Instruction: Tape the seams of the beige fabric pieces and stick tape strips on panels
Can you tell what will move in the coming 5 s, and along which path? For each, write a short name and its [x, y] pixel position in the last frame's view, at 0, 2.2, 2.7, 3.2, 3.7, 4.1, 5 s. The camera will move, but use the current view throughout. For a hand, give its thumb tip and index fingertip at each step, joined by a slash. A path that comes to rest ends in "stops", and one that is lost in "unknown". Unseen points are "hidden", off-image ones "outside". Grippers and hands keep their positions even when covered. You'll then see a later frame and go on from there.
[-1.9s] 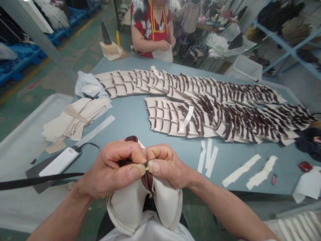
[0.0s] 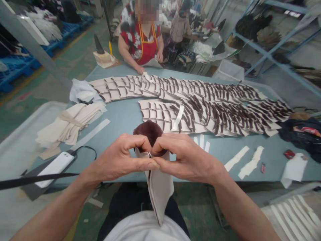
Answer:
beige fabric piece with brown lining: [155, 171] [139, 137] [147, 138] [146, 153] [141, 148] [141, 149] [138, 142]
white tape strip: [179, 117] [177, 101] [152, 122] [142, 134] [146, 137] [145, 134] [144, 130]
left hand: [160, 164]/[143, 161] [143, 134]/[140, 143] [140, 127]/[141, 137] [134, 136]/[135, 149] [137, 138]/[140, 150] [136, 138]/[138, 149] [136, 132]/[138, 145]
right hand: [151, 159]/[159, 163] [174, 103]/[175, 108] [152, 127]/[155, 134] [142, 136]/[152, 145] [144, 139]/[147, 146] [142, 136]/[146, 144] [140, 133]/[142, 138]

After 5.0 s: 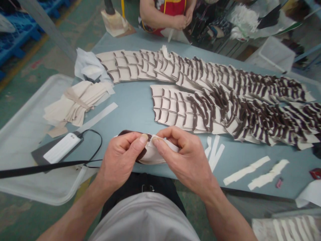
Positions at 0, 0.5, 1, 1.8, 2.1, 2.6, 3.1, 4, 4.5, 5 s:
beige fabric piece with brown lining: [149, 151] [146, 151] [145, 147] [136, 141] [137, 144] [132, 145] [148, 170] [155, 187] [153, 194] [155, 181]
white tape strip: [161, 143] [159, 143] [159, 141] [151, 147] [150, 148] [150, 150] [150, 169] [156, 203] [139, 225] [144, 209]
left hand: [148, 137]/[148, 152] [144, 137]/[144, 152] [143, 135]/[145, 149] [143, 143]/[144, 144] [142, 145]/[144, 147] [144, 149]/[148, 152] [140, 152]/[142, 154] [145, 166]/[150, 168] [136, 173]/[148, 181] [138, 166]/[144, 159]
right hand: [154, 139]/[155, 146] [151, 138]/[154, 144] [153, 136]/[154, 141] [145, 137]/[148, 141] [144, 138]/[148, 142] [149, 137]/[146, 137] [149, 137]/[146, 136] [152, 169]/[168, 175] [146, 183]/[157, 183] [158, 172]/[159, 176]

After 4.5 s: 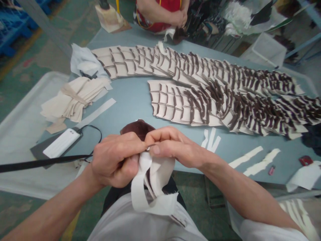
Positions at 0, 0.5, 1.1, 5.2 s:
beige fabric piece with brown lining: [153, 167] [155, 159] [150, 160] hidden
white tape strip: [141, 191] [145, 182] [145, 188] hidden
left hand: [137, 153]/[149, 157] [138, 148]/[144, 141] [149, 154]/[132, 164] unknown
right hand: [146, 155]/[156, 158] [157, 151]/[158, 154] [158, 154]/[155, 162] [157, 152]/[155, 156]

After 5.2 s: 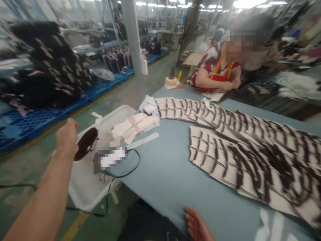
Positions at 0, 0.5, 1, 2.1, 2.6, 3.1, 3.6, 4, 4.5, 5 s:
beige fabric piece with brown trim: [195, 145] [195, 145] hidden [223, 179] [248, 206] [237, 232] outside [209, 229] [208, 238] outside
right hand: [187, 204]/[183, 209] [196, 211]/[194, 217] [208, 225]/[202, 231] [230, 196]/[222, 195] [255, 222]/[241, 217] [216, 221]/[221, 226] [212, 228]/outside [201, 230]/[201, 233] [195, 227]/outside [212, 236]/outside

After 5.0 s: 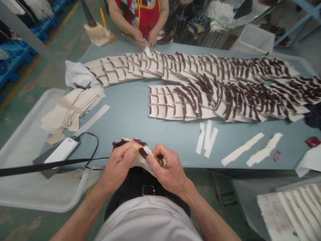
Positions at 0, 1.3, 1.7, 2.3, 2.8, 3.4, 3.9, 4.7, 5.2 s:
beige fabric piece with brown trim: [140, 156] hidden [165, 133] [162, 138] [149, 152] [151, 156] [147, 148] [144, 148] [135, 146]
white tape strip: [201, 138] [201, 138] [199, 134] [188, 127] [160, 137] [158, 146] [162, 151] [156, 142] [151, 148]
right hand: [149, 157]/[157, 164] [199, 127]/[203, 126] [197, 123]/[198, 125] [192, 124]/[186, 128] [161, 129]/[162, 139] [162, 125]/[157, 150] [160, 130]/[156, 156] [153, 133]/[157, 145] [144, 134]/[149, 147]

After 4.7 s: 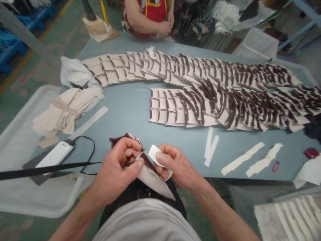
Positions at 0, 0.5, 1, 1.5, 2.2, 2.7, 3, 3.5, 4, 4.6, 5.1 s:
beige fabric piece with brown trim: [145, 169] [134, 167] [137, 156] [132, 159] [132, 150] [130, 148] [130, 148] [132, 146] [136, 155] [137, 171] [138, 181]
white tape strip: [158, 159] [152, 166] [152, 154] [147, 148] [149, 145] [148, 145] [147, 144] [145, 144] [146, 156] [144, 166] [148, 181]
left hand: [145, 159]/[139, 153] [137, 163]/[140, 172] [137, 153]/[148, 149] [133, 149]/[145, 149] [137, 147]/[144, 142] [136, 142]/[142, 140] [134, 142]/[141, 141] [134, 144]/[142, 144] [132, 148]/[141, 153] [132, 153]/[139, 164] [132, 166]/[136, 167]
right hand: [157, 155]/[159, 164] [147, 157]/[150, 166] [146, 149]/[151, 159] [140, 144]/[147, 151] [142, 138]/[147, 145] [141, 137]/[144, 146] [140, 137]/[143, 146] [139, 139]/[147, 146] [132, 141]/[146, 149] [144, 144]/[150, 155] [129, 171]/[145, 158]

